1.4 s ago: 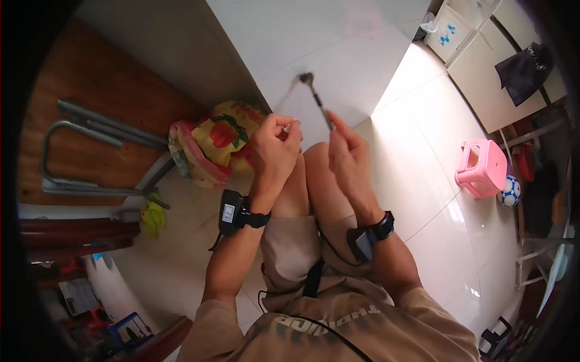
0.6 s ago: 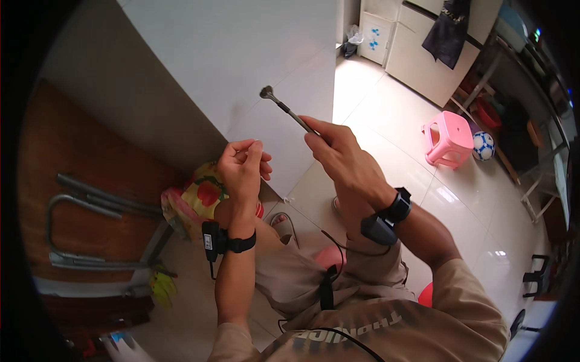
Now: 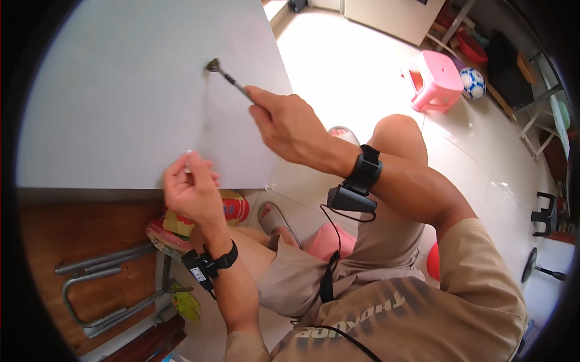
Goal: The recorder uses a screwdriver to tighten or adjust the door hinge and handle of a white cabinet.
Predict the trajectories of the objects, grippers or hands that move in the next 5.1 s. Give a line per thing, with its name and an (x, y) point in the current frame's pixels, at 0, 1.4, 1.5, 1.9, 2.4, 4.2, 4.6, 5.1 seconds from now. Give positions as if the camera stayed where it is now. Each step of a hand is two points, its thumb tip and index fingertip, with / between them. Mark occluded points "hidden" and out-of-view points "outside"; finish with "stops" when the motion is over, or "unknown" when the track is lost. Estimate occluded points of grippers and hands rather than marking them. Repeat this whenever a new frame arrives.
metal scraper tool with dark band: (235, 83) (214, 42) (209, 45) (206, 48) (274, 97) (304, 55) (291, 53) (307, 33)
small white tissue wad: (188, 163) (344, 191) (335, 184) (324, 183) (230, 159) (301, 116) (301, 107) (279, 98)
left hand: (198, 153)/(194, 155) (354, 203)/(349, 193) (348, 194)/(339, 186) (335, 187)/(323, 184) (238, 157)/(229, 156) (293, 107)/(294, 110) (293, 100)/(295, 108) (269, 97)/(273, 101)
right hand: (258, 109)/(255, 98) (239, 67)/(239, 66) (236, 71)/(237, 70) (233, 75)/(244, 80) (303, 118)/(306, 128) (326, 84)/(325, 63) (324, 74)/(321, 53) (320, 68)/(316, 50)

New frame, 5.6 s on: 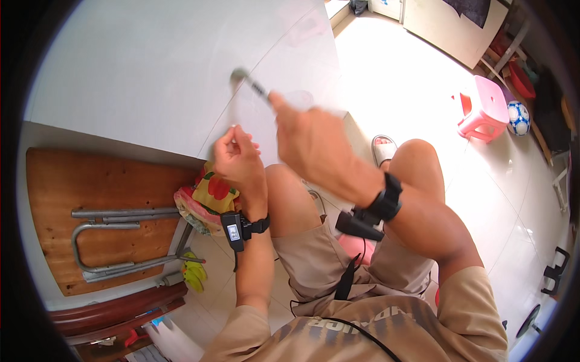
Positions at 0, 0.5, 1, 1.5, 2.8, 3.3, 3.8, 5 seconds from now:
metal scraper tool with dark band: (260, 91) (272, 64) (232, 141) (221, 125) outside outside outside (263, 13)
small white tissue wad: (234, 128) (247, 134) hidden hidden hidden (204, 15) (208, 7) (232, 30)
left hand: (238, 125)/(235, 127) (256, 132)/(253, 132) (349, 84)/(345, 85) (350, 99)/(341, 99) (300, 60)/(295, 51) (217, 5)/(209, 11) (226, 1)/(219, 7) (247, 21)/(238, 23)
right hand: (288, 114)/(284, 89) (290, 103)/(288, 88) (289, 169)/(294, 145) (275, 160)/(278, 135) outside/(353, 22) (299, 2)/(312, 20) (307, 0)/(325, 9) (288, 32)/(304, 34)

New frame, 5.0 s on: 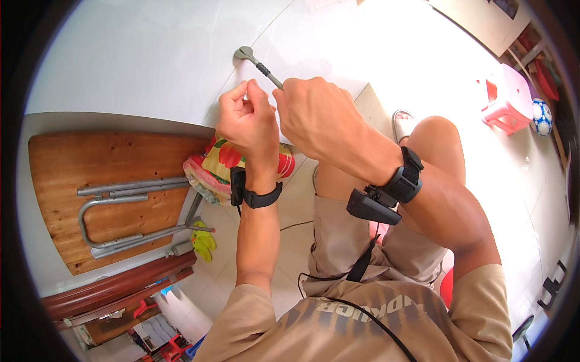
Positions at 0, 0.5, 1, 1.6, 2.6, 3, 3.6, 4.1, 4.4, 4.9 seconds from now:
metal scraper tool with dark band: (266, 72) (302, 22) (282, 52) (306, 22) (316, 15) (313, 28) (287, 48) (292, 34) (303, 18) (271, 79)
small white tissue wad: (246, 91) (224, 88) (242, 79) (265, 84) (261, 66) (240, 66) (238, 88) (231, 78) (229, 69) (237, 47)
left hand: (256, 81)/(250, 83) (237, 79)/(231, 83) (246, 81)/(243, 85) (257, 76)/(258, 78) (269, 65)/(266, 67) (248, 66)/(243, 68) (242, 91)/(237, 93) (235, 82)/(230, 84) (230, 74)/(221, 73) (240, 53)/(236, 46)
right hand: (290, 86)/(305, 84) (304, 62)/(324, 61) (291, 74)/(306, 79) (307, 57)/(327, 64) (319, 38)/(331, 53) (316, 52)/(328, 71) (294, 70)/(311, 79) (293, 61)/(313, 75) (299, 47)/(317, 63) (284, 88)/(303, 95)

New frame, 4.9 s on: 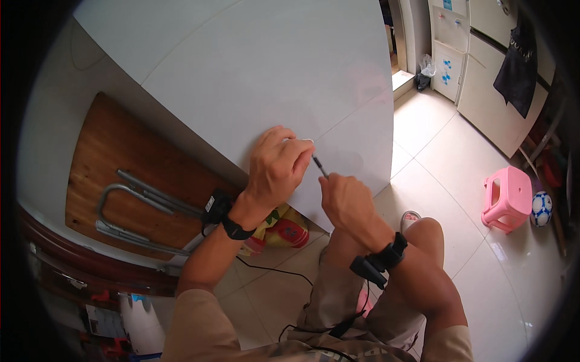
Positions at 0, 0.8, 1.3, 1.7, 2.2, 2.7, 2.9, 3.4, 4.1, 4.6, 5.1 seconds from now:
metal scraper tool with dark band: (320, 167) (327, 136) (349, 129) (336, 142) (331, 142) (357, 139) (334, 148) (334, 149) (335, 151) (326, 152) (317, 152)
small white tissue wad: (310, 141) (282, 138) (300, 150) (266, 164) (292, 190) (306, 182) (310, 187) (338, 197) (323, 178) (312, 164) (295, 173)
left hand: (310, 145)/(310, 142) (285, 143)/(282, 141) (296, 155)/(292, 156) (272, 167)/(268, 166) (295, 192)/(292, 191) (310, 185)/(306, 184) (315, 190)/(311, 189) (341, 201)/(338, 200) (332, 196)/(328, 194) (315, 169)/(312, 166) (295, 174)/(292, 173)
right hand: (327, 177)/(338, 185) (333, 150)/(340, 165) (339, 152)/(348, 162) (334, 157)/(341, 172) (333, 160)/(345, 169) (344, 158)/(352, 162) (338, 163)/(349, 169) (358, 161)/(366, 162) (349, 170)/(355, 169) (352, 146)/(360, 149) (321, 166)/(332, 177)

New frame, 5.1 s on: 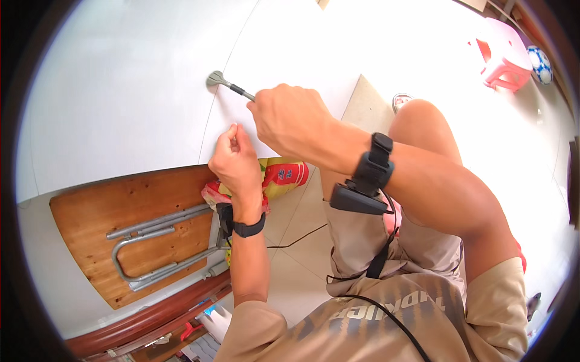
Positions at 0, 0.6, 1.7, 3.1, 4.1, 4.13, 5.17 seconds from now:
metal scraper tool with dark band: (239, 91) (263, 36) (237, 41) (250, 59) (249, 59) (252, 54) (246, 68)
small white tissue wad: (236, 125) (264, 151) (280, 164) (290, 161) (294, 165) (294, 165) hidden
left hand: (236, 126)/(234, 127) (264, 155)/(265, 159) (284, 166)/(283, 167) (293, 165)/(291, 165) (293, 174)/(287, 171) (295, 168)/(291, 166) (294, 177)/(285, 171)
right hand: (253, 103)/(275, 106) (261, 70)/(281, 81) (260, 77)/(276, 81) (268, 110)/(250, 63) (259, 151)/(239, 105) (262, 143)/(244, 94) (256, 134)/(240, 84)

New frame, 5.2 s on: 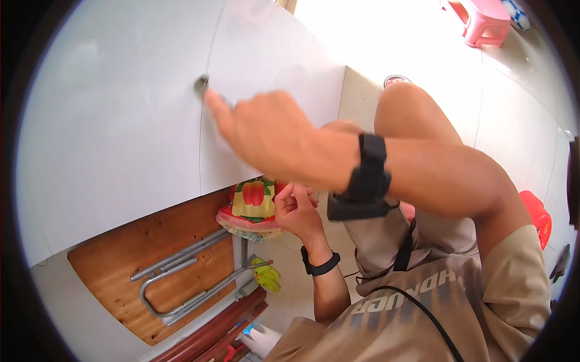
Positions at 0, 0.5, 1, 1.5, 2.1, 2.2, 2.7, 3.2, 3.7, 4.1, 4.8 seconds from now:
metal scraper tool with dark band: (219, 98) (225, 118) (217, 162) (218, 156) (217, 181) (219, 159) (221, 131) (219, 142) (227, 126) (217, 140) (242, 53)
left hand: (298, 191)/(288, 187) (305, 187)/(291, 180) (299, 187)/(292, 186) (304, 189)/(294, 186) (303, 198)/(293, 197) (304, 196)/(294, 192) (300, 189)/(296, 186) (301, 191)/(290, 187) (297, 193)/(293, 190) (291, 192)/(288, 192) (276, 191)/(276, 191)
right hand: (246, 161)/(217, 115) (252, 159)/(223, 118) (254, 176)/(221, 137) (251, 180)/(219, 145) (245, 208)/(212, 171) (251, 194)/(216, 151) (249, 174)/(218, 130) (250, 180)/(218, 136) (250, 175)/(221, 130) (245, 178)/(215, 134) (256, 103)/(244, 64)

